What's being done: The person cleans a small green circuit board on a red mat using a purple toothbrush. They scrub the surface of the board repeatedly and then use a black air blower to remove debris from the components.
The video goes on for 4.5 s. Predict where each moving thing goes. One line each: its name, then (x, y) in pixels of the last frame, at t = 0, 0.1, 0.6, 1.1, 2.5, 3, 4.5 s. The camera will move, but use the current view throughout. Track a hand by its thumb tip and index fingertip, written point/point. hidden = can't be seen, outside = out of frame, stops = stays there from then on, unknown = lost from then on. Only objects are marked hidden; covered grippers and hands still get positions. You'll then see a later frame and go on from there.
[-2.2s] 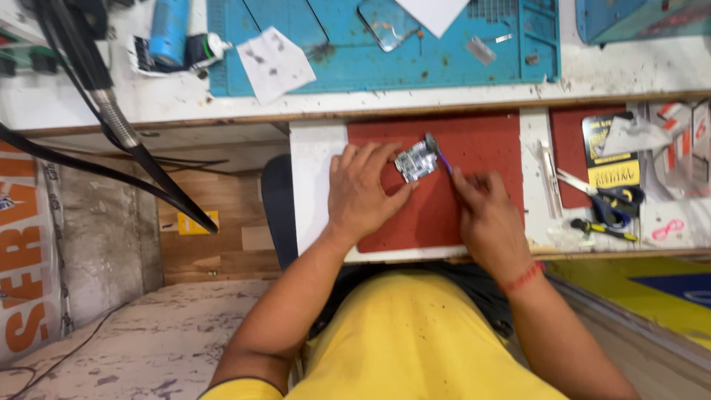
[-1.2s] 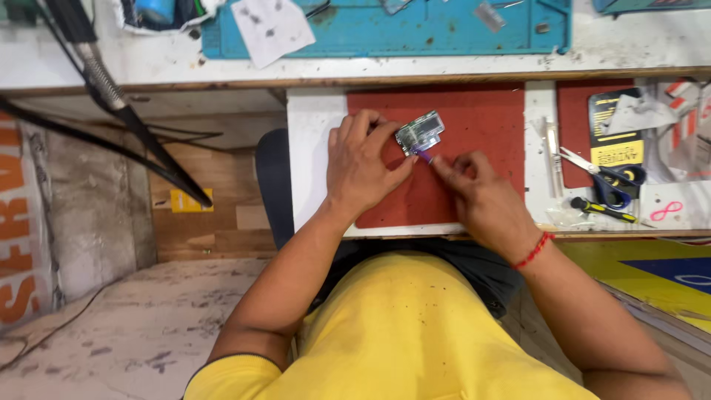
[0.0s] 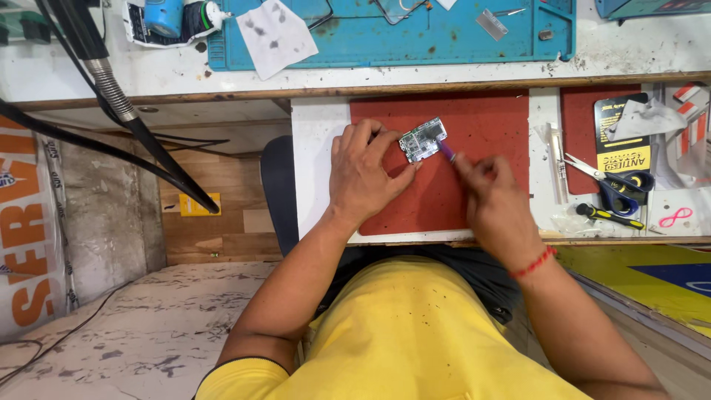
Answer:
purple toothbrush: (447, 151) (433, 163) (438, 159) (451, 137) (442, 156) (445, 146) (448, 144)
right hand: (474, 187)/(456, 154) (467, 201)/(439, 167) (471, 191)/(444, 158) (477, 175)/(461, 144) (469, 193)/(452, 167) (475, 178)/(456, 147) (479, 182)/(458, 148)

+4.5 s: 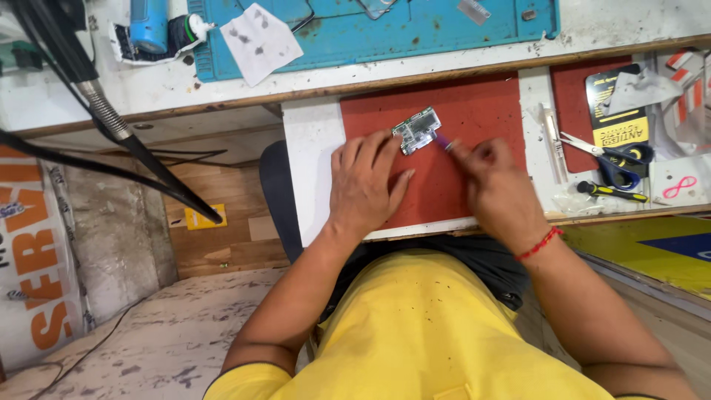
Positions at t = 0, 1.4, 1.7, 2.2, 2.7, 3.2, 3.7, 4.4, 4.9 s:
purple toothbrush: (442, 141) (427, 133) (418, 159) (416, 163) (425, 157) (440, 142) (440, 127) (421, 154) (421, 154)
right hand: (476, 176)/(453, 144) (456, 176)/(437, 145) (457, 196)/(428, 166) (446, 196)/(426, 171) (468, 192)/(437, 163) (469, 176)/(445, 142) (466, 165)/(447, 131) (455, 187)/(427, 158) (459, 191)/(429, 159)

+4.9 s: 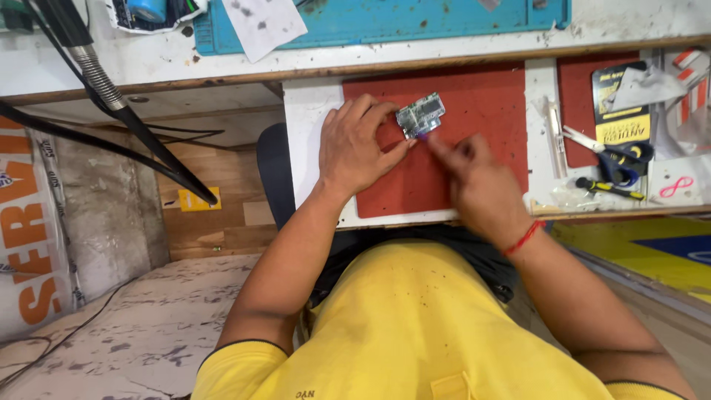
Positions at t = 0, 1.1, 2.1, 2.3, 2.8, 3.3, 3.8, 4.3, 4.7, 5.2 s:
purple toothbrush: (423, 136) (435, 123) (434, 112) (447, 121) (444, 126) (452, 116) (430, 136) (445, 122) (429, 130) (417, 132)
right hand: (460, 175)/(431, 141) (469, 165)/(440, 130) (458, 155)/(443, 122) (468, 158)/(455, 126) (463, 162)/(453, 132) (479, 154)/(462, 120) (464, 174)/(436, 140) (476, 160)/(452, 125) (466, 166)/(438, 136) (445, 162)/(424, 133)

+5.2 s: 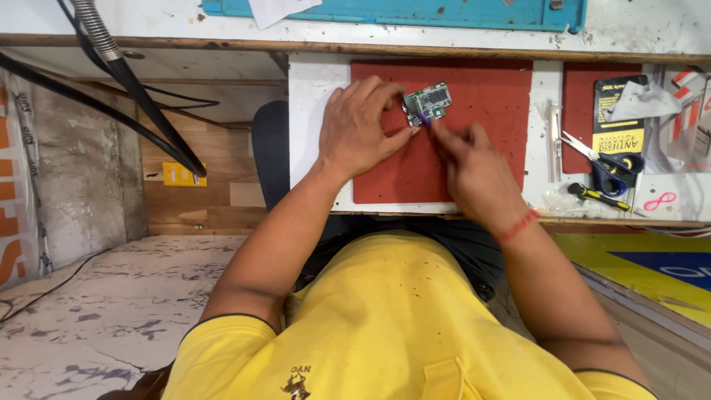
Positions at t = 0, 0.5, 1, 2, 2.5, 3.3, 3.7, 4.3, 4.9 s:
purple toothbrush: (424, 118) (440, 111) (452, 106) (441, 125) (426, 135) (433, 126) (422, 128) (444, 97) (442, 109)
left hand: (411, 132)/(399, 92) (409, 131)/(400, 88) (416, 133)/(401, 97) (415, 140)/(403, 108) (414, 140)/(401, 106) (415, 136)/(405, 100) stops
right hand: (449, 151)/(431, 119) (469, 152)/(445, 112) (473, 150)/(460, 114) (465, 165)/(447, 127) (450, 173)/(432, 141) (466, 157)/(444, 128) (449, 166)/(432, 137) (461, 135)/(450, 108) (474, 146)/(452, 112)

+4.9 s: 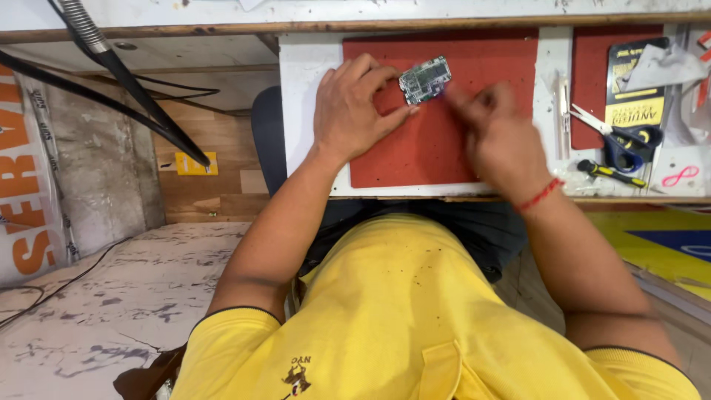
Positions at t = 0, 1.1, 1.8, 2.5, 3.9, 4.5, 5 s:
purple toothbrush: (440, 90) (437, 91) (444, 107) (427, 109) (432, 113) (427, 103) (449, 76)
right hand: (476, 127)/(450, 92) (477, 125)/(450, 92) (468, 147)/(455, 114) (462, 145)/(440, 114) (461, 150)/(441, 118) (449, 143)/(433, 102) (471, 117)/(457, 78)

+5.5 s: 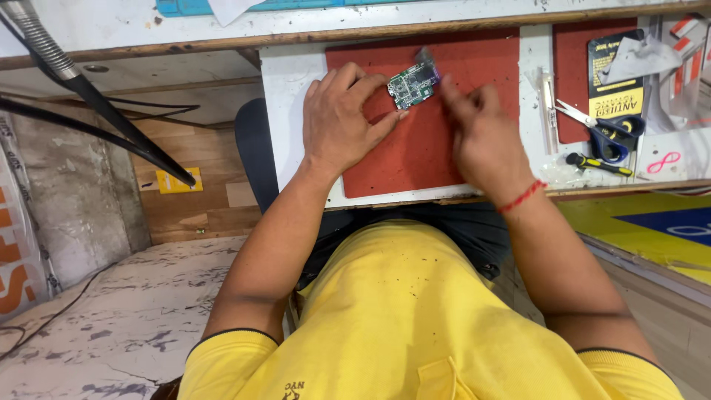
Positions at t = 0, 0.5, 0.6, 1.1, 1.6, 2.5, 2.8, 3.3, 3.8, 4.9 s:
purple toothbrush: (435, 77) (414, 104) (424, 104) (429, 111) (422, 111) (425, 89) (423, 80) (414, 81) (403, 100) (417, 110)
small green circuit board: (412, 84) (406, 85) (405, 93) (406, 89) (408, 91) (409, 99) (409, 101) (403, 93) stops
left hand: (407, 119)/(387, 82) (401, 114)/(381, 82) (399, 116)/(379, 84) (397, 114)/(380, 78) (398, 123)/(388, 61) (399, 127)/(391, 73) (399, 127)/(392, 79) (394, 123)/(386, 78) (394, 118)/(382, 72) (394, 117)/(388, 75)
right hand: (463, 119)/(442, 80) (449, 146)/(424, 109) (458, 143)/(431, 105) (452, 151)/(434, 113) (465, 135)/(432, 109) (472, 107)/(430, 86) (463, 100)/(433, 77) (462, 99)/(429, 87) (458, 111)/(420, 100) (464, 132)/(427, 115)

